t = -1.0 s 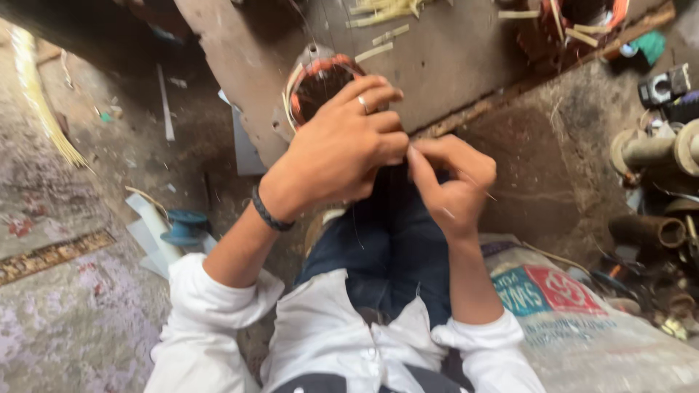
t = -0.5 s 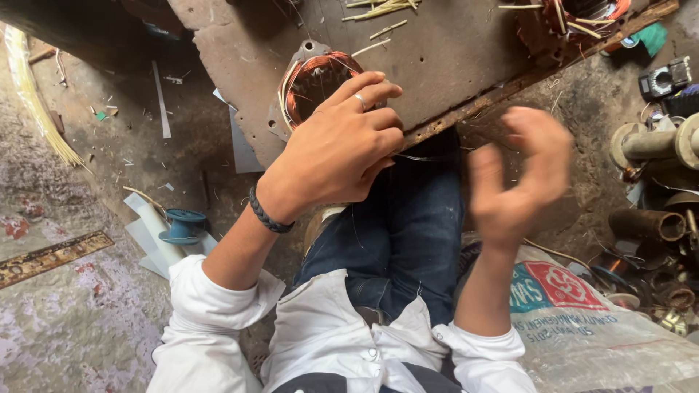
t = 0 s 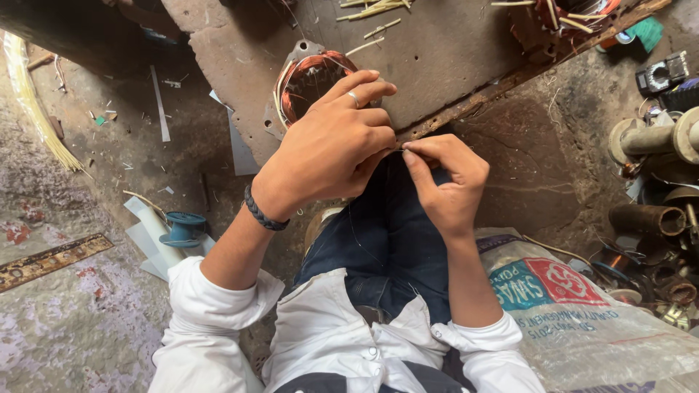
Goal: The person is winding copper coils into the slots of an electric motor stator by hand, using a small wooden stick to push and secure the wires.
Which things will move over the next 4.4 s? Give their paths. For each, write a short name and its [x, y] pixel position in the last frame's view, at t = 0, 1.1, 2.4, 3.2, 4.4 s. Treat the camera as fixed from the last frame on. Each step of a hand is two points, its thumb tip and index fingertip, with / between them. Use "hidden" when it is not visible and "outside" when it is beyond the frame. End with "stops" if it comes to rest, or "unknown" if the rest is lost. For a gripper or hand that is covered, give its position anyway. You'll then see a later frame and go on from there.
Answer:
thin copper lead wire with sleeve: [400, 148] [390, 151] [349, 161] [349, 161] [350, 139]
left hand: [378, 154]/[385, 148] [375, 149]/[373, 145] [294, 164]/[296, 141] [314, 170]/[329, 156] [330, 154]/[340, 142]
right hand: [407, 153]/[407, 146] [401, 152]/[403, 148] [394, 155]/[393, 136] [390, 153]/[377, 167] [354, 130]/[387, 96]

